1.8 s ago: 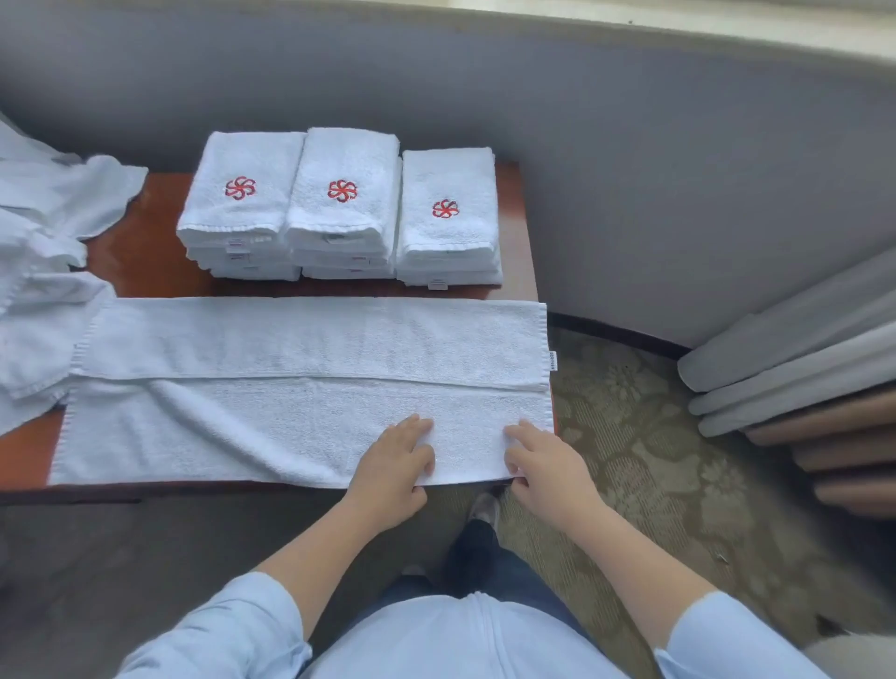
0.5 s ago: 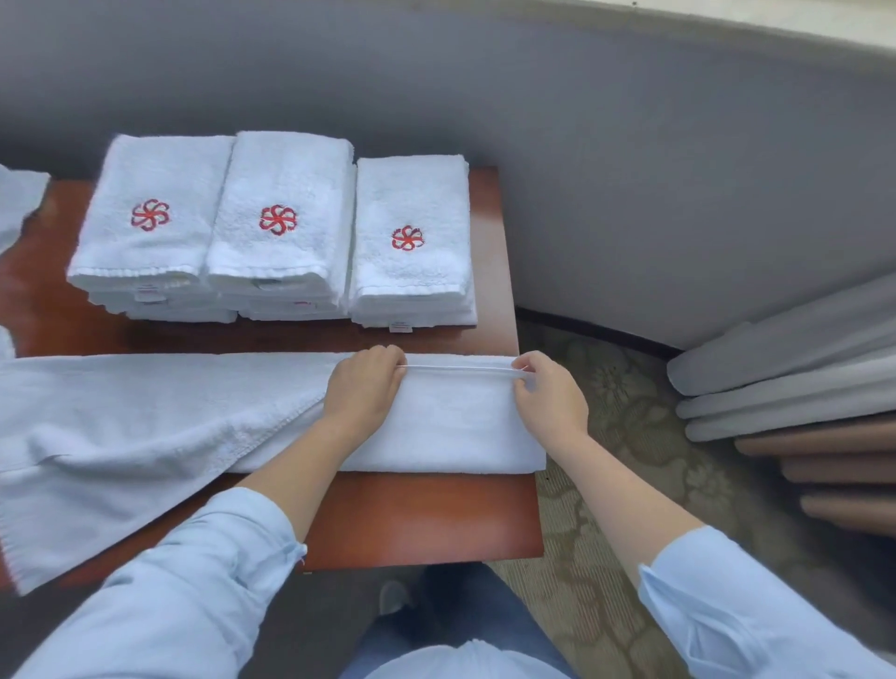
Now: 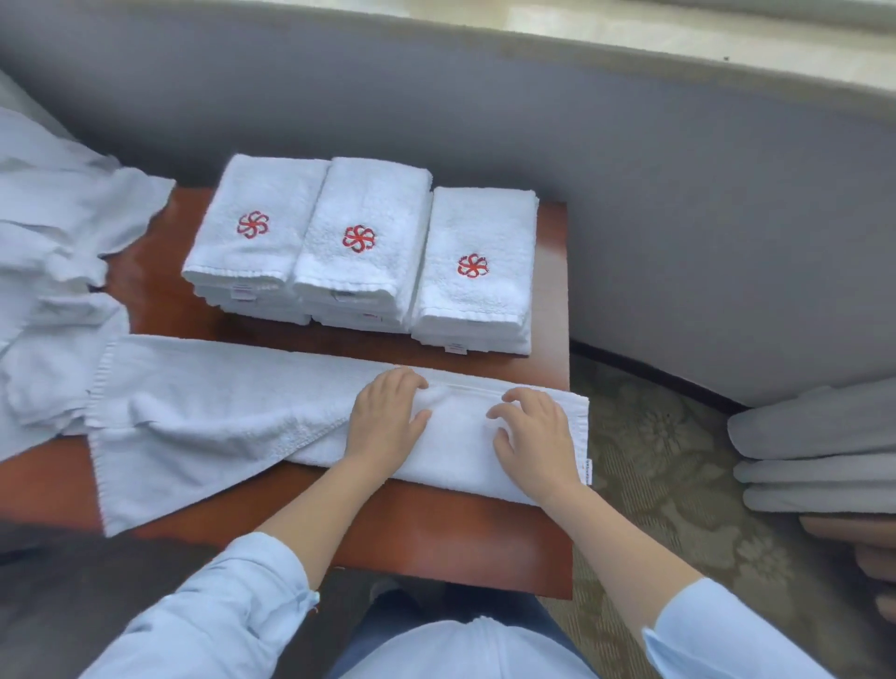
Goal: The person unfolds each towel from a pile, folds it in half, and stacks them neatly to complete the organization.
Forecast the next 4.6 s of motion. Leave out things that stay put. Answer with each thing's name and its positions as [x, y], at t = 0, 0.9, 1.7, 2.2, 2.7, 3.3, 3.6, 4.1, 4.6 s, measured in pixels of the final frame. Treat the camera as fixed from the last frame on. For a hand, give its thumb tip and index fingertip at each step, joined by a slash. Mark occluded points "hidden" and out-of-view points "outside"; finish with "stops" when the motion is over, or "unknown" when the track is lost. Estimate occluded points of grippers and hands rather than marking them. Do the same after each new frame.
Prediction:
white towel with red flower logo: [322, 410] [332, 422] [244, 430] [281, 407] [302, 411] [289, 414] [242, 422] [296, 426] [391, 427]
left hand: [424, 415]/[419, 392] [135, 525]/[139, 490] [62, 412]/[66, 406] [98, 345]/[111, 336] [128, 363]/[118, 359] [115, 363]/[100, 365] [129, 358]/[128, 358] [218, 361]/[243, 357] [267, 405]/[296, 376]
right hand: [508, 434]/[496, 421] [185, 491]/[173, 474] [155, 414]/[132, 406] [184, 365]/[179, 339] [159, 408]/[174, 367] [163, 403]/[173, 372] [85, 352]/[104, 359] [235, 420]/[225, 378] [357, 437]/[366, 387]

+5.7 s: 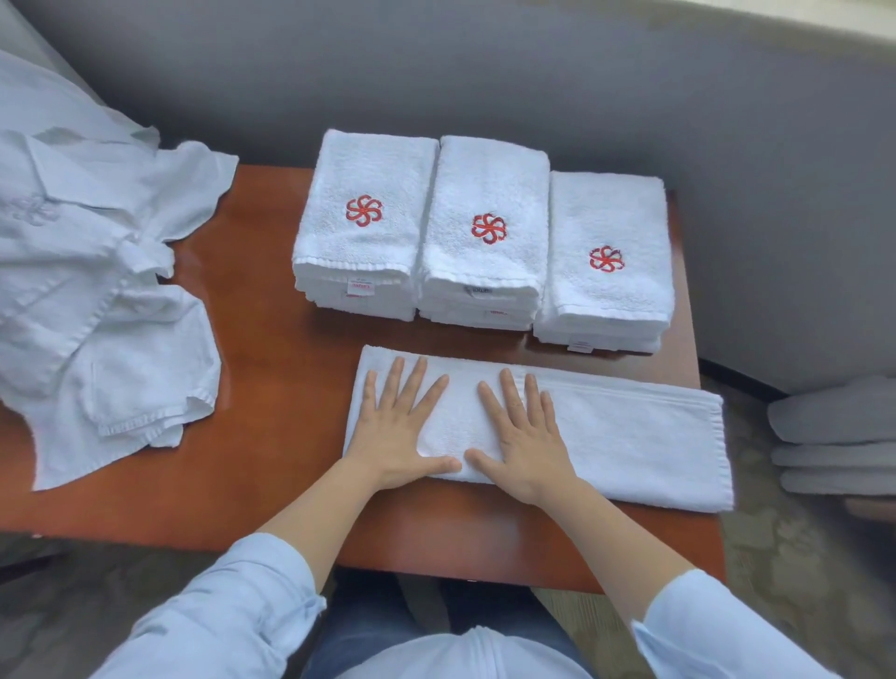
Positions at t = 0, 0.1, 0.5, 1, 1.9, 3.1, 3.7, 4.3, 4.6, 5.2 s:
white towel with red flower logo: [543, 428] [535, 429] [455, 444] [437, 454] [451, 456] [343, 443] [320, 424] [317, 420] [318, 422] [366, 474]
left hand: [459, 457]/[439, 371] [452, 463]/[434, 371] [370, 484]/[371, 380] [434, 457]/[448, 401] [575, 485]/[588, 455] [343, 367]/[351, 384] [275, 368]/[273, 381] [274, 372]/[275, 362] [274, 379]/[326, 351] [319, 473]/[356, 415]
right hand: [469, 448]/[485, 380] [459, 451]/[480, 380] [393, 468]/[418, 389] [485, 463]/[518, 422] [617, 487]/[619, 475] [422, 432]/[438, 389] [341, 429]/[384, 384] [305, 441]/[365, 382] [292, 458]/[361, 381] [388, 469]/[456, 445]

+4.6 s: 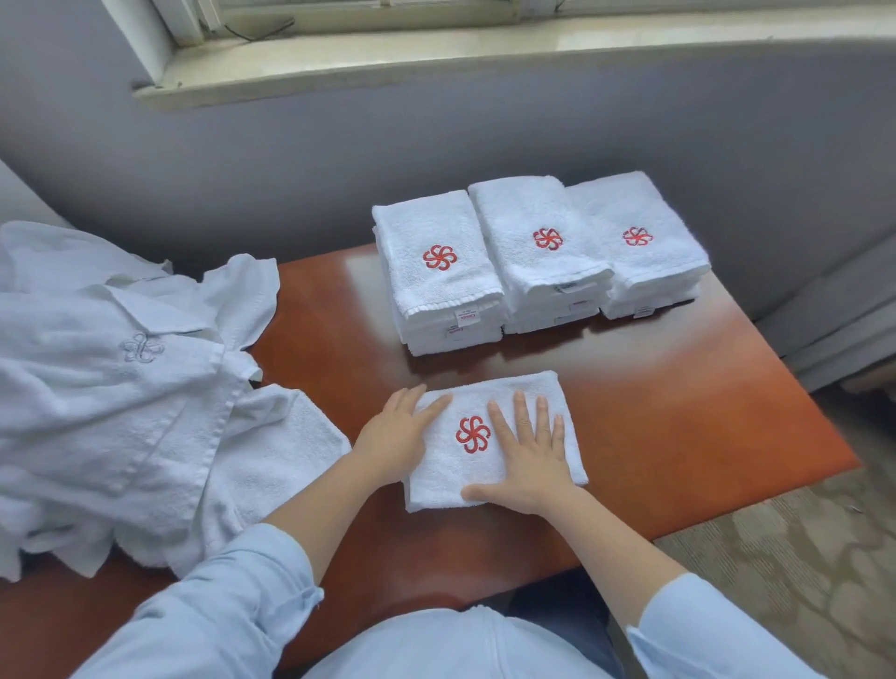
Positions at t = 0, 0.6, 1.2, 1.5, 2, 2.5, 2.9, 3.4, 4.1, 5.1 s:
white towel with red flower logo: [490, 440] [550, 465] [555, 473] [583, 463] [718, 312] [687, 191] [648, 207] [640, 209] stops
left hand: [410, 430]/[447, 387] [502, 491]/[500, 431] [497, 498]/[513, 433] [526, 489]/[548, 413] [648, 348]/[677, 267] [656, 235]/[641, 169] [619, 243]/[601, 194] [608, 248]/[598, 198] [548, 303]/[503, 260] outside
right hand: [464, 491]/[495, 398] [553, 464]/[598, 420] [604, 515]/[604, 461] [631, 509]/[632, 436] [777, 358]/[766, 286] [748, 201]/[711, 158] [702, 217]/[667, 185] [687, 224]/[664, 190] [600, 251]/[559, 224] [71, 498]/[2, 460]

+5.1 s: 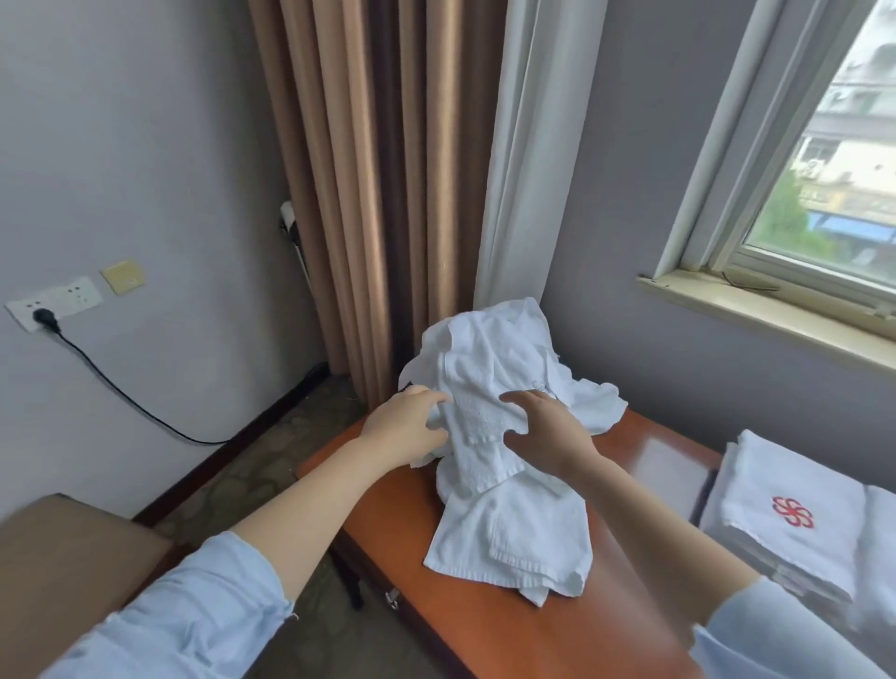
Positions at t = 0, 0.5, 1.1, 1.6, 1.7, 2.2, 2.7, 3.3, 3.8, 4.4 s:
white towel with red flower logo: [483, 378] [483, 378] [494, 422] [514, 429] [526, 436] [697, 618] outside outside outside outside
left hand: [444, 427]/[446, 389] [441, 366]/[447, 339] [462, 330]/[474, 314] [525, 334]/[522, 334] [550, 349]/[549, 349] [725, 547]/[699, 533] outside outside outside outside
right hand: [508, 430]/[501, 392] [488, 372]/[493, 346] [483, 363]/[481, 366] [565, 354]/[559, 346] [594, 376]/[589, 371] [828, 616]/[808, 618] outside outside outside outside

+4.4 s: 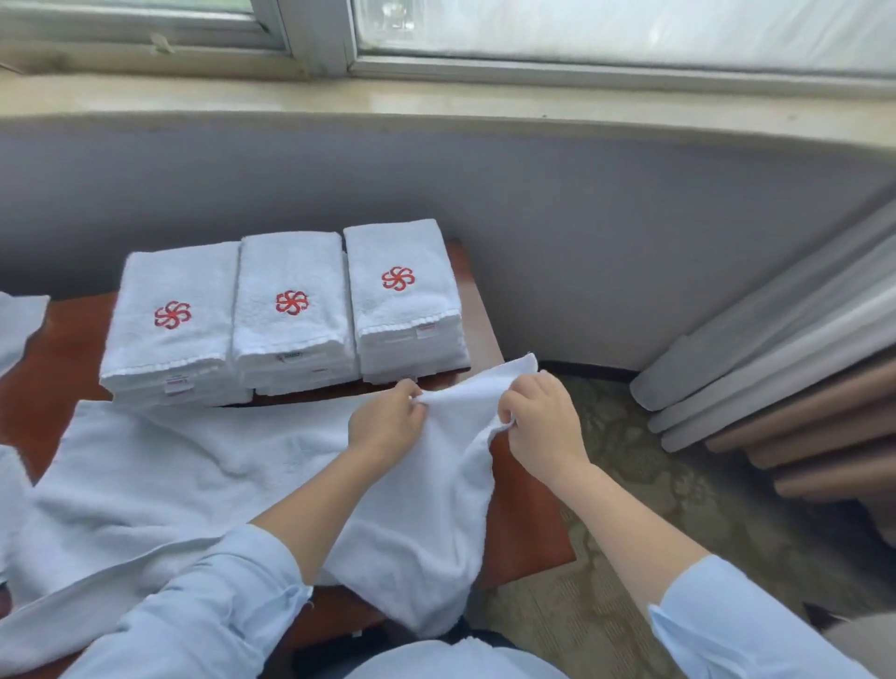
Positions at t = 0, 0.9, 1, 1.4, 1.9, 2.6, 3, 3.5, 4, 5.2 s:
white towel with red flower logo: [266, 490] [289, 490] [292, 489] [284, 497] [292, 505] [317, 491] [276, 487] [232, 527] [259, 520] [312, 490]
left hand: [414, 397]/[416, 396] [479, 543]/[468, 536] [471, 504]/[459, 507] [436, 465]/[438, 478] [457, 498]/[464, 496] [103, 571]/[120, 555] [33, 601]/[22, 584] outside [129, 529]/[149, 514] [417, 409]/[422, 390]
right hand: [533, 424]/[514, 421] [531, 495]/[533, 468] [521, 499]/[524, 485] [459, 545]/[455, 477] [495, 568]/[505, 553] [221, 534]/[206, 512] [120, 603]/[117, 569] [69, 631]/[70, 629] [226, 541]/[209, 537] [499, 390]/[484, 367]

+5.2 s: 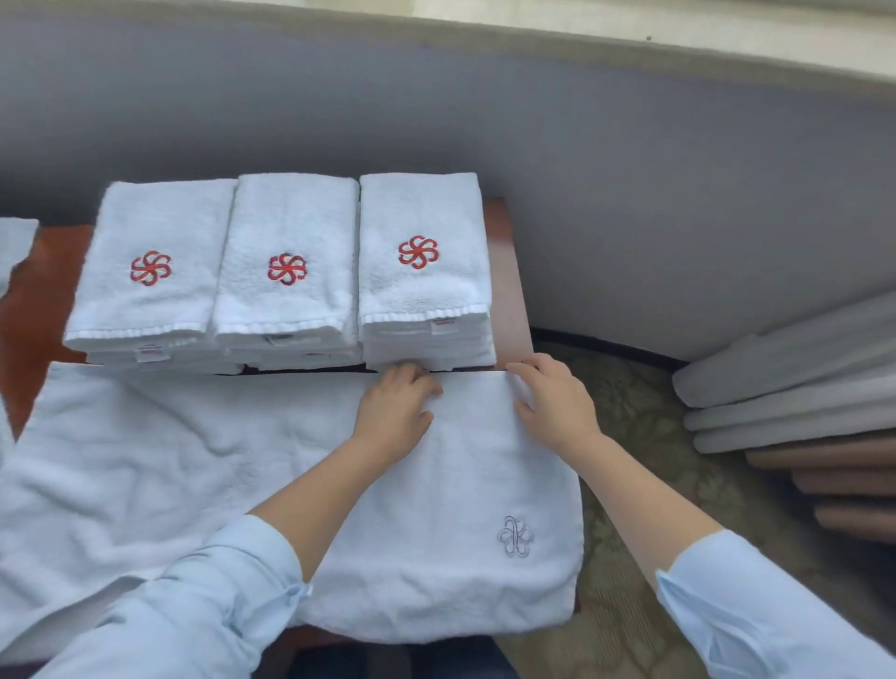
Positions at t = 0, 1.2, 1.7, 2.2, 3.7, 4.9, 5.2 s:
white towel with red flower logo: [294, 490] [278, 500] [274, 521] [274, 521] [246, 498] [150, 504] [180, 497]
left hand: [425, 408]/[434, 384] [357, 368]/[348, 364] [359, 443]/[374, 424] [375, 489]/[391, 464] [49, 460]/[47, 437] outside outside
right hand: [524, 398]/[511, 366] [539, 339]/[524, 338] [549, 417]/[533, 419] [491, 486]/[479, 459] [155, 419]/[163, 377] outside [49, 473]/[40, 461]

